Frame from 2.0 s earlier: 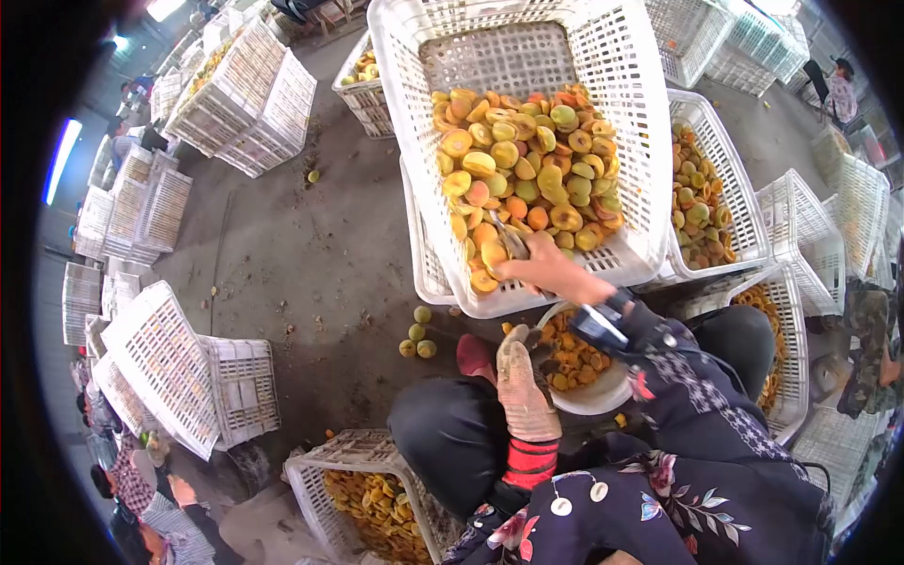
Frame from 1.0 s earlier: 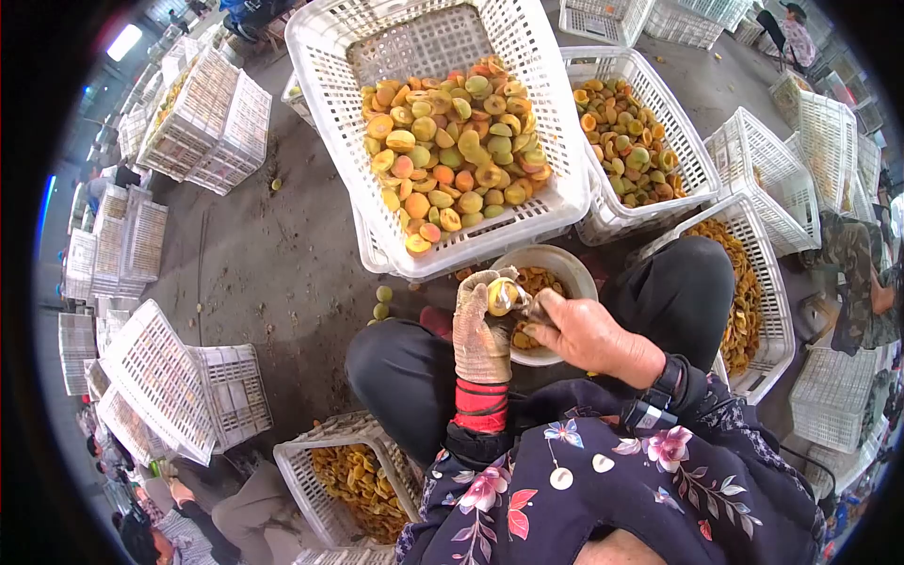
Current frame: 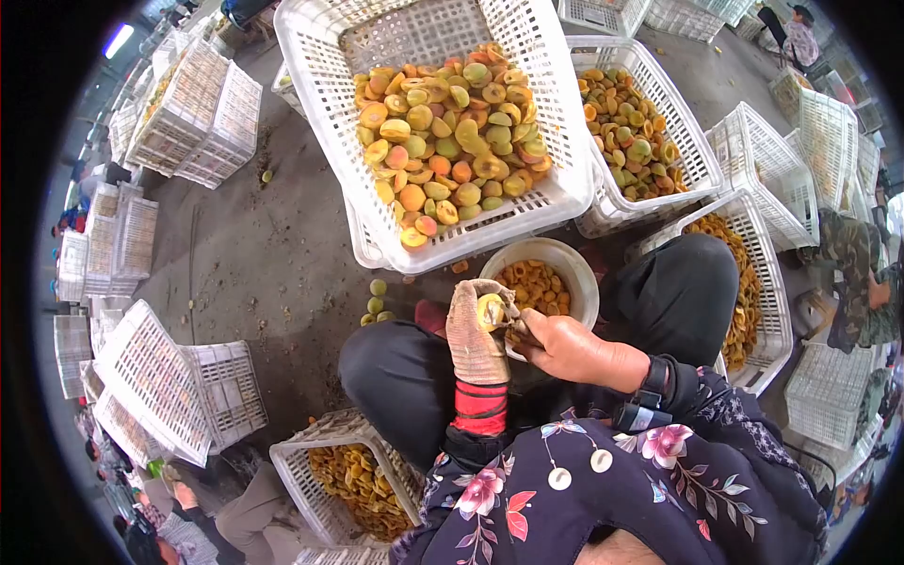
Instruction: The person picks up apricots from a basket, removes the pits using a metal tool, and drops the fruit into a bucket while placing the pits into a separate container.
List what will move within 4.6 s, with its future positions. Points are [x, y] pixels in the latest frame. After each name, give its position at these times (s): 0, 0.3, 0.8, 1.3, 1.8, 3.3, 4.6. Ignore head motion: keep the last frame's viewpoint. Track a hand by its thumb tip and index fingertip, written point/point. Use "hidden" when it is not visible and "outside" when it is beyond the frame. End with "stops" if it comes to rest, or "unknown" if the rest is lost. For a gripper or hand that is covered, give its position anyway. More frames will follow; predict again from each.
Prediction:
metal pitting tool: [517, 326] [521, 324] [516, 337] [527, 342] [550, 322] [483, 286] [524, 332]
orange apricot half: hidden hidden hidden hidden hidden [466, 298] [493, 317]
left hand: [462, 285]/[494, 289] [470, 278]/[504, 290] [454, 279]/[492, 293] [471, 280]/[508, 308] [447, 278]/[478, 276] [431, 286]/[461, 270] [463, 284]/[505, 296]
right hand: [518, 347]/[523, 328] [524, 348]/[527, 329] [510, 357]/[507, 343] [534, 368]/[537, 368] [566, 339]/[568, 326] [481, 317]/[492, 292] [527, 352]/[532, 361]

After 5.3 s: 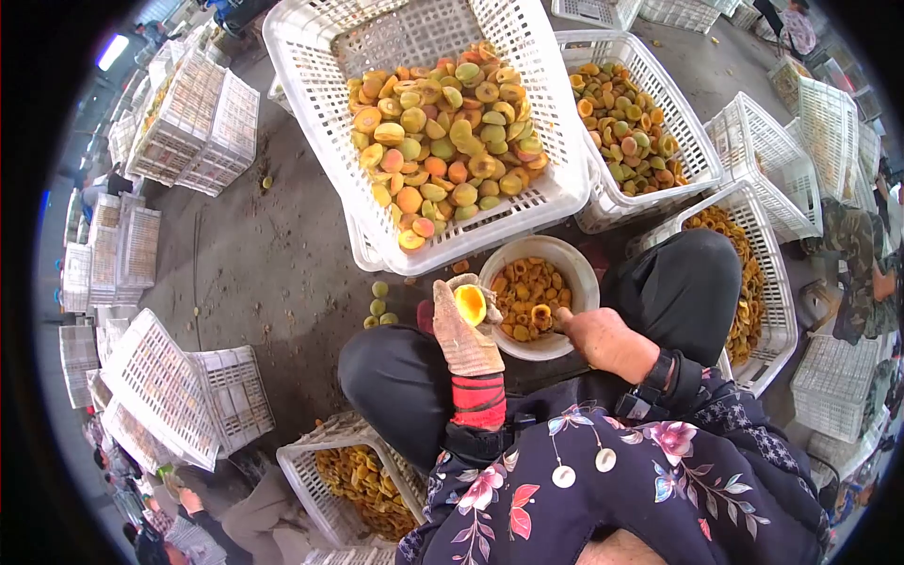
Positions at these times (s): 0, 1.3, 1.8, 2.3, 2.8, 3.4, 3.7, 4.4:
metal pitting tool: [552, 321] [424, 213] [505, 271] [518, 316] [510, 330] [508, 325] [507, 324] [518, 335]
blushed orange apricot half: [422, 226] [414, 225] [486, 286] [496, 305] [490, 314] [484, 312] [484, 309] [488, 318]
left hand: [436, 284]/[469, 278] [437, 293]/[451, 277] [464, 286]/[481, 271] [459, 285]/[498, 285] [466, 289]/[490, 297] [456, 285]/[485, 289] [459, 282]/[482, 283] [468, 279]/[495, 283]
right hand: [573, 333]/[570, 322] [430, 228]/[430, 212] [503, 296]/[503, 269] [531, 336]/[542, 318] [528, 346]/[530, 329] [509, 351]/[511, 333] [508, 344]/[511, 327] [518, 360]/[521, 359]

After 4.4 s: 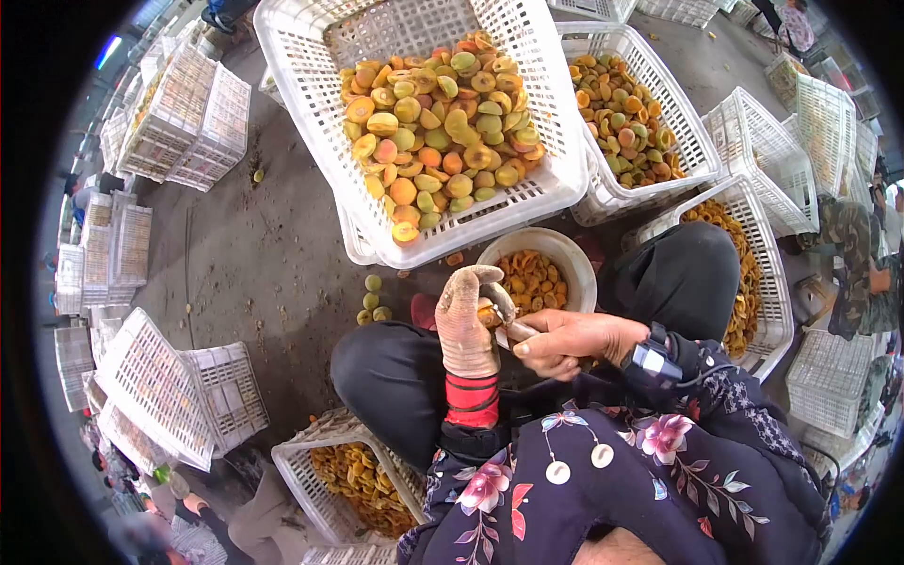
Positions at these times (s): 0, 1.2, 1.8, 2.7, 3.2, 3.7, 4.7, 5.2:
metal pitting tool: [517, 331] [422, 214] [452, 269] [518, 320] [518, 327] [516, 331] [552, 309] [635, 157]
yellow-orange apricot half: [404, 233] [404, 233] [456, 290] [491, 303] [498, 308] [494, 308] [486, 300] [615, 174]
left hand: [466, 272]/[494, 276] [433, 288]/[449, 272] [410, 288]/[447, 268] [467, 279]/[498, 284] [478, 278]/[501, 290] [474, 277]/[496, 291] [453, 275]/[478, 268] [487, 274]/[505, 268]
right hand: [517, 356]/[520, 355] [433, 238]/[439, 220] [477, 303]/[460, 264] [524, 341]/[528, 323] [532, 347]/[535, 326] [516, 351]/[510, 325] [568, 327]/[575, 312] [609, 189]/[620, 179]

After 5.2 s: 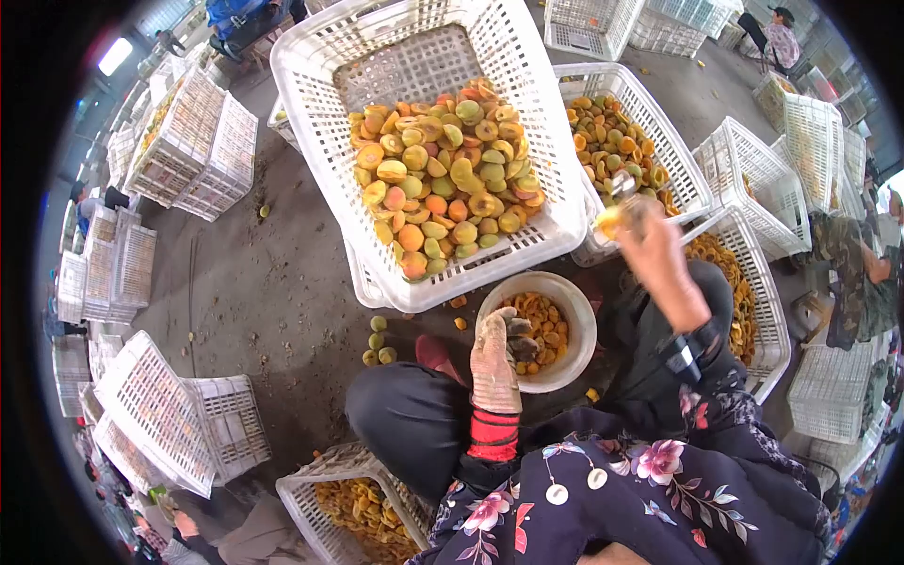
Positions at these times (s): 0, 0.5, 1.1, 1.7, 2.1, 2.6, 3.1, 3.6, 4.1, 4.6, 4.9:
metal pitting tool: [630, 205] [488, 195] [502, 306] [521, 359] [531, 365] [528, 366] [525, 382] [531, 387] [551, 343] [607, 200] [445, 245]
orange apricot half: hidden hidden [491, 338] [502, 345] [507, 342] [505, 348] [503, 355] [504, 352] [494, 351] [600, 198] hidden
left hand: [494, 319]/[511, 313] [489, 323]/[501, 314] [497, 335]/[476, 308] [468, 326]/[501, 324] [487, 322]/[511, 333] [484, 320]/[508, 334] [482, 325]/[506, 339] [485, 320]/[510, 329] [464, 323]/[486, 317] [478, 322]/[495, 311] [458, 326]/[469, 311]
right hand: [607, 236]/[616, 226] [484, 208]/[498, 206] [515, 338]/[525, 318] [529, 378]/[538, 359] [536, 388]/[527, 369] [530, 396]/[526, 376] [526, 404]/[530, 399] [538, 412]/[536, 404] [553, 358]/[558, 340] [580, 222]/[589, 206] [446, 258]/[462, 249]

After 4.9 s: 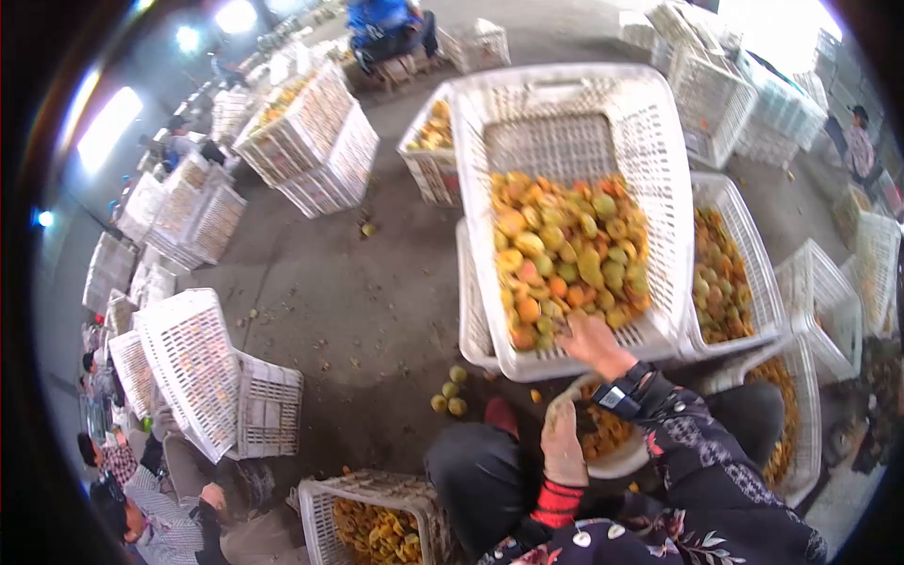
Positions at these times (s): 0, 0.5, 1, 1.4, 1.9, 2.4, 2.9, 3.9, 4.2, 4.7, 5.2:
metal pitting tool: [561, 326] [573, 339] [597, 438] [614, 444] [607, 443] [620, 458] [615, 459] [609, 463] [632, 442] [731, 320] [600, 253]
green-yellow apricot half: hidden [566, 352] [587, 434] [586, 429] [593, 434] [611, 433] [606, 435] [595, 441] [587, 433] [717, 324] hidden
left hand: [567, 404]/[578, 393] [548, 403]/[547, 390] [569, 406]/[596, 405] [563, 402]/[588, 399] [569, 404]/[599, 403] [592, 402]/[604, 403] [591, 399]/[604, 400] [571, 395]/[601, 398] [562, 392]/[584, 388] [592, 401]/[608, 399] [582, 400]/[593, 390]
right hand: [559, 338]/[573, 333] [569, 364]/[582, 355] [599, 457]/[604, 439] [611, 464]/[623, 449] [610, 461]/[622, 447] [614, 471]/[609, 468] [609, 478]/[605, 476] [608, 486]/[606, 478] [633, 457]/[641, 445] [704, 339]/[715, 322] [586, 269]/[593, 273]

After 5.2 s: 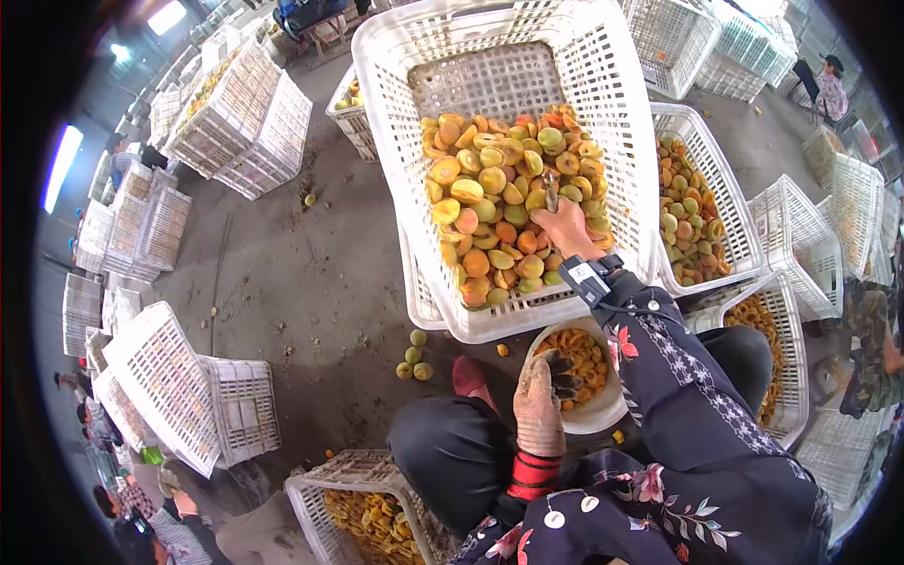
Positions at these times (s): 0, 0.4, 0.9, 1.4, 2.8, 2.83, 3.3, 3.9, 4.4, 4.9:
metal pitting tool: [551, 192] [567, 329] [590, 417] [587, 418] [703, 260] [693, 257] [564, 207] [581, 379] [596, 407] [581, 412]
green-yellow apricot half: hidden [551, 335] [563, 408] [569, 409] [701, 259] [705, 253] hidden hidden hidden hidden
left hand: [544, 365]/[555, 351] [521, 364]/[525, 343] [525, 385]/[575, 379] [549, 372]/[581, 391] [560, 368]/[580, 362] [560, 367]/[580, 362] [551, 362]/[570, 356] [540, 375]/[562, 367] [555, 376]/[577, 377] [547, 372]/[568, 378]
right hand: [536, 212]/[545, 215] [560, 351]/[569, 329] [592, 439]/[610, 424] [594, 442]/[599, 424] [677, 280]/[687, 262] [675, 271]/[685, 253] [573, 220]/[572, 203] [585, 409]/[592, 380] [608, 430]/[617, 405] [595, 434]/[601, 415]

